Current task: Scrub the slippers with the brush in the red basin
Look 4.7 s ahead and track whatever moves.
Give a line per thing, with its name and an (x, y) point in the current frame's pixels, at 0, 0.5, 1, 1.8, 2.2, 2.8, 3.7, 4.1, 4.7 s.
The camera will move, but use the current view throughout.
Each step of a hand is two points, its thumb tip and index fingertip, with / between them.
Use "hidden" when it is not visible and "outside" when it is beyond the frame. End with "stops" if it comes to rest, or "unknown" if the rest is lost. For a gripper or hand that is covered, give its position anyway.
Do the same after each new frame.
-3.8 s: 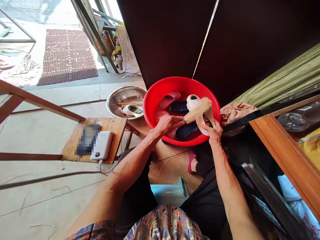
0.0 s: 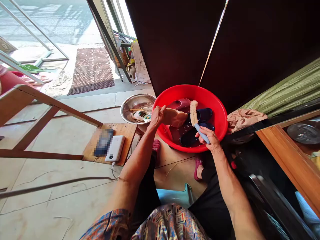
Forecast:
scrub brush with blue handle: (195, 122) (195, 124) (194, 122) (203, 121) (201, 119) (207, 118) (190, 121) (193, 120) (203, 130)
white slipper with green insole: (173, 117) (177, 120) (178, 116) (185, 114) (190, 120) (194, 128) (187, 129) (187, 127) (209, 113)
left hand: (166, 108)/(166, 113) (171, 127)/(170, 119) (173, 123)/(173, 116) (180, 121)/(181, 116) (186, 129)/(190, 123) (206, 152)/(202, 144) (202, 126)/(198, 131) (200, 127)/(197, 131) (193, 132)/(192, 132)
right hand: (199, 130)/(196, 128) (195, 133)/(194, 131) (197, 132)/(195, 133) (203, 130)/(202, 129) (201, 131)/(200, 127) (205, 131)/(206, 126) (201, 142)/(204, 129) (197, 135)/(201, 133) (215, 120)/(212, 126)

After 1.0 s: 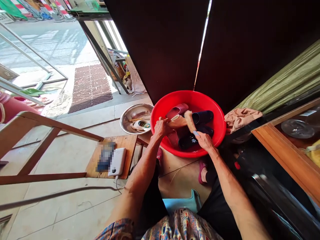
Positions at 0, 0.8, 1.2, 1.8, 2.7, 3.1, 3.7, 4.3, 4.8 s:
scrub brush with blue handle: (192, 126) (201, 124) (199, 123) (204, 121) (188, 126) (191, 125) (201, 134) (199, 134) (192, 123)
white slipper with green insole: (176, 122) (183, 120) (188, 125) (192, 133) (186, 134) (187, 132) (206, 116) (206, 117) (207, 120)
left hand: (172, 130)/(171, 123) (178, 127)/(179, 122) (185, 135)/(188, 128) (207, 156)/(202, 148) (200, 130)/(197, 135) (199, 131)/(196, 135) (192, 137)/(191, 136) (189, 136)/(189, 134) (184, 126)/(182, 127)
right hand: (197, 136)/(195, 137) (202, 134)/(201, 132) (200, 135)/(199, 130) (204, 135)/(205, 129) (201, 146)/(202, 132) (197, 139)/(200, 136) (212, 123)/(211, 129) (210, 123)/(208, 126) (212, 126)/(212, 127)

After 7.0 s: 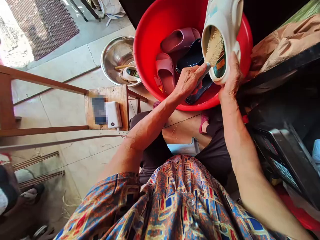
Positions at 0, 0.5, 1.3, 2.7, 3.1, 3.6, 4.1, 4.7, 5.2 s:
scrub brush with blue handle: (208, 69) (208, 68) (197, 73) (196, 83) (200, 65) (194, 61) (182, 59) (169, 54) (189, 34)
white slipper with green insole: (222, 37) (214, 47) (203, 61) (219, 56) (204, 60) (209, 61) (203, 67) (199, 69) (209, 62)

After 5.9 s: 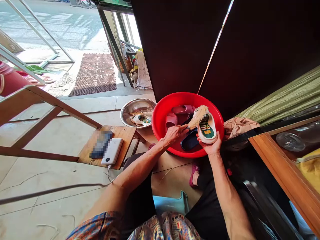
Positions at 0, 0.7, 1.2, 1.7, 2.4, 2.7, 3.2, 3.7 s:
scrub brush with blue handle: (194, 121) (191, 117) (208, 139) (199, 135) (192, 128) (198, 132) (200, 132) (195, 138)
white slipper with green insole: (206, 125) (206, 124) (218, 125) (215, 125) (201, 123) (207, 126) (207, 126) (211, 125)
left hand: (187, 130)/(188, 125) (187, 126)/(187, 123) (195, 148)/(195, 142) (186, 138)/(189, 133) (193, 130)/(191, 129) (194, 140)/(195, 136) (196, 140)/(197, 137) (188, 144)/(188, 141)
right hand: (217, 132)/(202, 130) (217, 131)/(203, 129) (224, 128)/(218, 122) (226, 130)/(217, 126) (199, 134)/(200, 129) (208, 132)/(207, 129) (211, 132)/(207, 130) (213, 129)/(210, 130)

